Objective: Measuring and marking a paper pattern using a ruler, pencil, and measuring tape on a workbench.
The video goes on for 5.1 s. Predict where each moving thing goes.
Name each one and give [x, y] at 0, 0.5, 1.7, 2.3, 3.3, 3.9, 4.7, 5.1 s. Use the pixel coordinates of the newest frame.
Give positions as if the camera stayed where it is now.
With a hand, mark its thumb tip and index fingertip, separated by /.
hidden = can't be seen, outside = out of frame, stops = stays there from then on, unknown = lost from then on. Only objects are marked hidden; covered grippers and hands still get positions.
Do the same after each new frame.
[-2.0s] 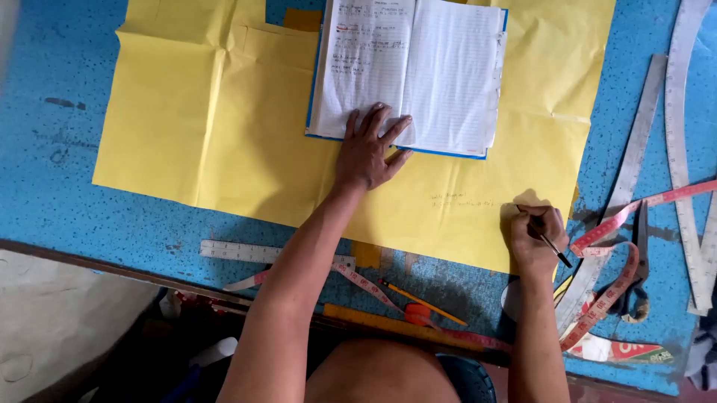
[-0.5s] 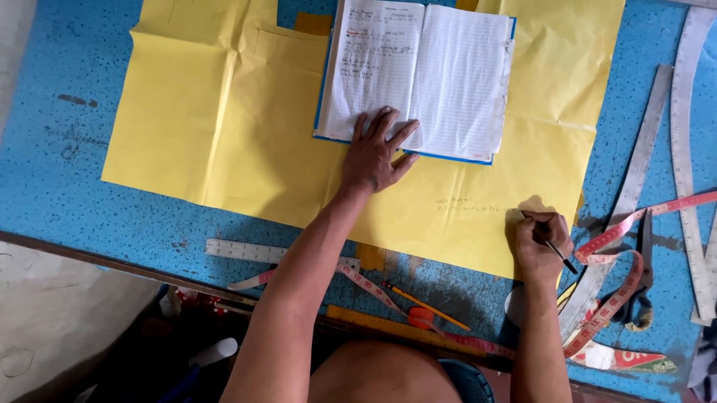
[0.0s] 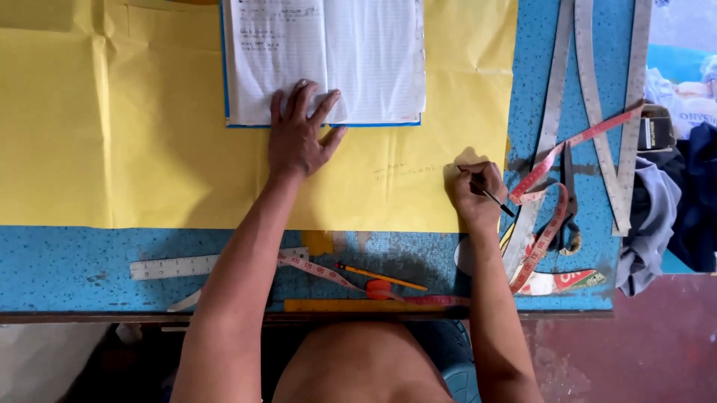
black and clear ballpoint pen: [488, 194] [495, 197] [497, 195] [496, 196] [491, 188] [506, 188] [505, 192] [519, 180]
right hand: [470, 173]/[463, 169] [475, 173]/[468, 168] [482, 168]/[473, 166] [478, 169]/[469, 164] [473, 166]/[474, 158] [492, 168]/[478, 166] [492, 171]/[485, 166] [497, 163]/[494, 159]

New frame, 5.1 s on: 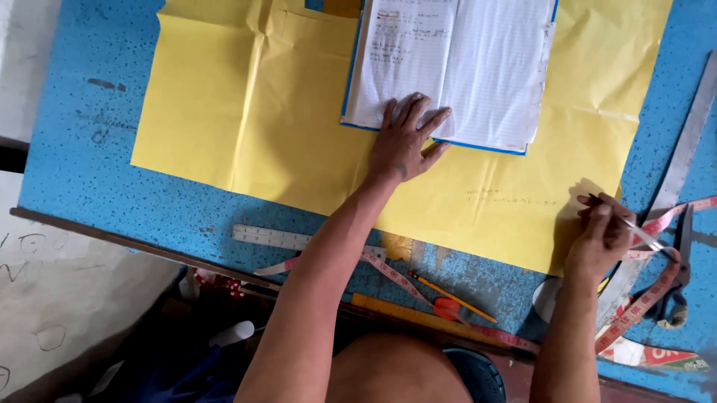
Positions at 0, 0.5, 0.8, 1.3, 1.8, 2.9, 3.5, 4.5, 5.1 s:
open blue-covered notebook: [448, 69] [448, 69] [448, 69] [439, 52] [445, 60] [523, 129] outside outside outside
black and clear ballpoint pen: [632, 227] [412, 283] [376, 292] stops
left hand: [446, 142]/[448, 110] [440, 142]/[444, 108] [432, 130]/[438, 108] [352, 92]/[354, 78] [356, 107]/[337, 87] [400, 159]/[404, 120] [653, 281]/[664, 238] outside outside
right hand: [608, 206]/[603, 201] [417, 297]/[423, 295] [405, 310]/[419, 310] [398, 309]/[402, 292] [511, 144]/[532, 134] [612, 276]/[586, 230] outside outside outside

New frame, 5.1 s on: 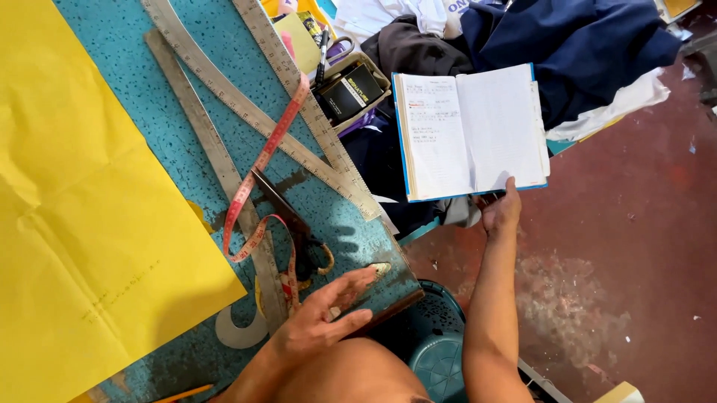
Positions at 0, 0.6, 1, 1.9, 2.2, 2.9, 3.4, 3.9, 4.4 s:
yellow pencil: [186, 393] [186, 393] [186, 393] [157, 391] [201, 372] [164, 367] [190, 353] [216, 355] [226, 385]
short steel ruler: outside outside outside outside outside outside [8, 392] [159, 314] [157, 314]
left hand: [368, 314]/[375, 267] [177, 321]/[158, 293] [181, 346]/[163, 319] outside outside outside outside [143, 327]/[153, 311] [137, 325]/[152, 308]
right hand: [513, 177]/[502, 173] [522, 216]/[523, 214] [328, 262]/[323, 254] outside/[165, 402] [167, 377]/[155, 384] [124, 372]/[125, 359] [155, 355]/[153, 339] [183, 362]/[183, 341] [190, 386]/[187, 369]

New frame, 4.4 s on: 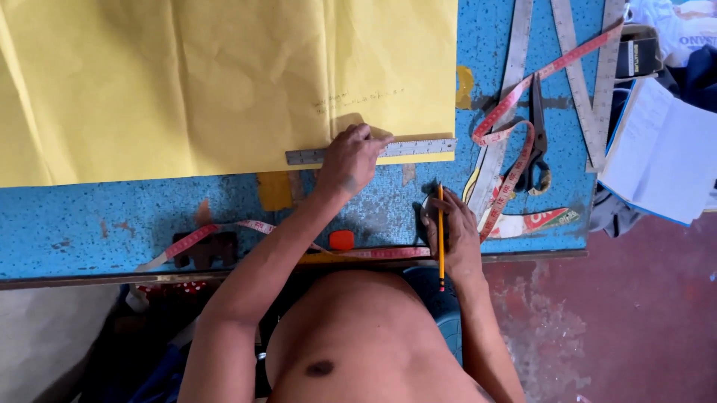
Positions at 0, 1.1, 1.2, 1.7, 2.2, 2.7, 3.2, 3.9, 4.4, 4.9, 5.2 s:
yellow pencil: [440, 236] [436, 205] [436, 204] [440, 204] [459, 213] [453, 165] [440, 133] [451, 127] [451, 124] [455, 121] [449, 124]
short steel ruler: [372, 151] [375, 148] [376, 148] [375, 148] [373, 79] [372, 76] [373, 77] [390, 65] [388, 71] [414, 81] [414, 80]
left hand: [378, 148]/[387, 142] [381, 146]/[390, 138] [382, 147]/[390, 138] [382, 147]/[389, 140] [378, 76]/[391, 59] [380, 74]/[390, 57] [380, 75]/[391, 57] [383, 69]/[394, 38] [398, 117]/[390, 45] [424, 123]/[418, 57] [420, 124]/[418, 56]
right hand: [426, 219]/[431, 203] [426, 188]/[424, 173] [426, 188]/[425, 173] [429, 184]/[424, 170] [443, 188]/[438, 182] [441, 144]/[438, 131] [429, 116]/[431, 99] [437, 107]/[433, 96] [437, 105]/[430, 94] stops

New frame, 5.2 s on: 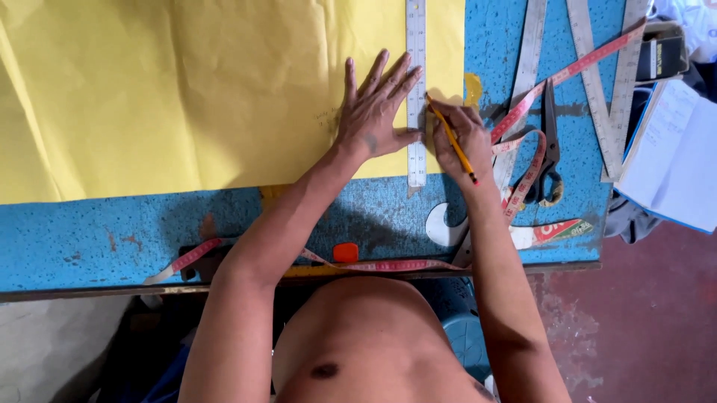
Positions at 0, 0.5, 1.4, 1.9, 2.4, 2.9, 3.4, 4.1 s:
yellow pencil: [451, 138] [444, 54] [367, 246] [376, 265] [377, 269] [363, 241] [338, 216] [355, 228]
short steel ruler: [416, 92] [414, 95] [309, 110] [257, 177] [258, 178] [275, 183] [312, 198] [312, 198]
left hand: [423, 136]/[420, 67] [423, 135]/[420, 69] [349, 153]/[309, 100] [278, 196]/[241, 181] [278, 200]/[243, 183] [289, 210]/[258, 184] [272, 233]/[255, 210] [299, 252]/[291, 231]
right hand: [435, 121]/[433, 103] [433, 33]/[429, 11] [385, 252]/[392, 237] [390, 279]/[396, 270] [393, 282]/[394, 266] [375, 250]/[386, 248] [344, 236]/[359, 221] [366, 240]/[368, 228]

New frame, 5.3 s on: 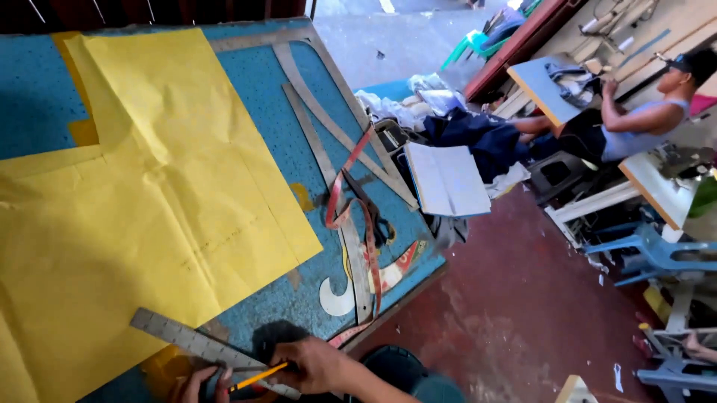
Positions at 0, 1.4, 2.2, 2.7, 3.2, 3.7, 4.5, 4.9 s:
yellow pencil: [259, 376] [328, 177] [490, 90] [128, 307] [174, 358] [225, 253] [278, 285] [279, 290]
pink measuring tape: [373, 257] [341, 167] [313, 105] [183, 246] [108, 353] outside outside outside
left hand: [226, 369]/[216, 372] [331, 269]/[307, 242] [28, 255]/[35, 242] [88, 268]/[99, 267] outside/[4, 373] outside [246, 282]/[238, 289] [241, 287]/[234, 294]
right hand: [273, 377]/[267, 368] [333, 186]/[332, 188] [449, 67]/[463, 51] [161, 291]/[141, 282] [206, 341]/[193, 333] [249, 246]/[234, 239] [285, 277]/[272, 254] [281, 282]/[279, 256]

